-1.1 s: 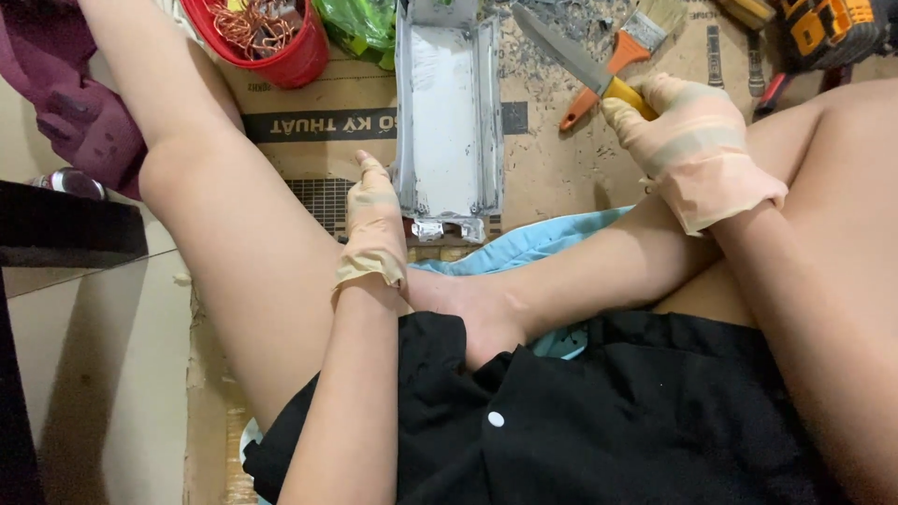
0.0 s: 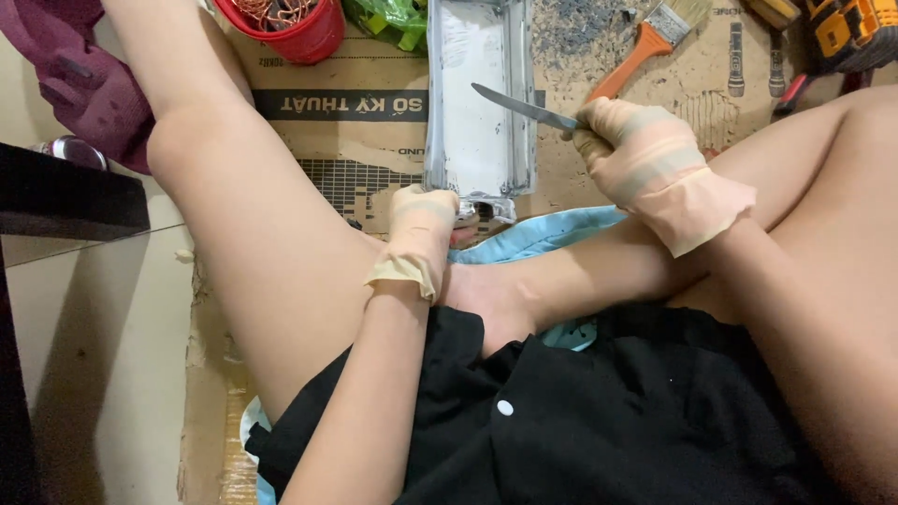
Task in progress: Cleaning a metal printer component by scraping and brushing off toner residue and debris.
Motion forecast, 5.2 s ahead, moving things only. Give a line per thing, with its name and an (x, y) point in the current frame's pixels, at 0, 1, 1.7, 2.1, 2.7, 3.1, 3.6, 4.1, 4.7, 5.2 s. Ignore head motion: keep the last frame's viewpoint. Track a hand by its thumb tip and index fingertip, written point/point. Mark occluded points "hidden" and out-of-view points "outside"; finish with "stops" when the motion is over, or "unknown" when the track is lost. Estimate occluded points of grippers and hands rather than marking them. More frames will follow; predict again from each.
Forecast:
knife with yellow handle: (564, 122) (548, 193) (564, 206) (558, 210) (547, 177) (547, 178) (548, 183) (556, 160) (552, 193) (562, 188)
gray metal printer tray: (480, 101) (499, 101) (516, 103) (520, 104) (517, 99) (526, 98) stops
left hand: (466, 209)/(450, 194) (504, 217)/(482, 198) (494, 209)/(480, 201) (486, 202)/(479, 201) (494, 198)/(489, 203) (489, 200)/(488, 207) (494, 199)/(493, 203) stops
right hand: (577, 142)/(573, 127) (584, 195)/(575, 180) (600, 236)/(595, 218) (587, 217)/(591, 220) (590, 174)/(584, 166) (573, 179)/(591, 176) (572, 177)/(593, 172) (587, 159)/(603, 162) (584, 183)/(596, 183) (593, 190)/(598, 185)

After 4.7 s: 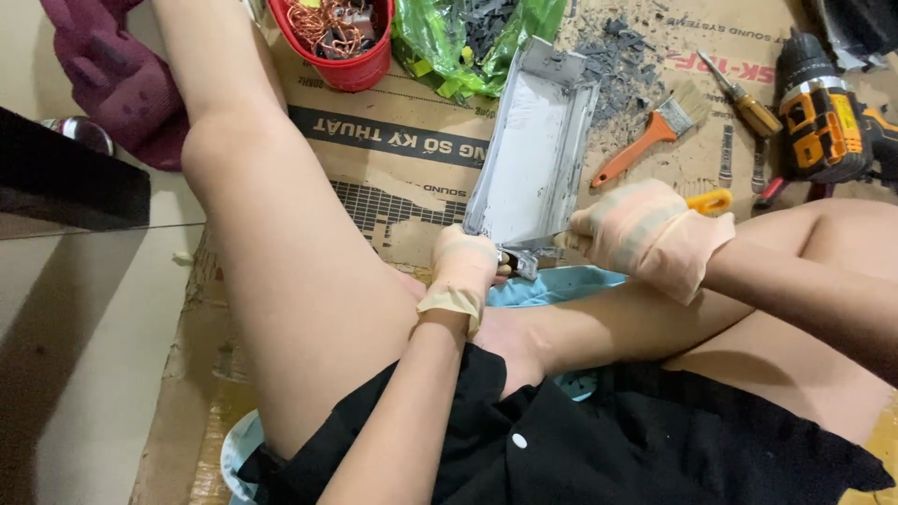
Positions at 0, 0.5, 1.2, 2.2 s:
right hand: (583, 236)/(591, 237) (590, 243)/(592, 239) (590, 235)/(603, 230) (607, 246)/(605, 242)

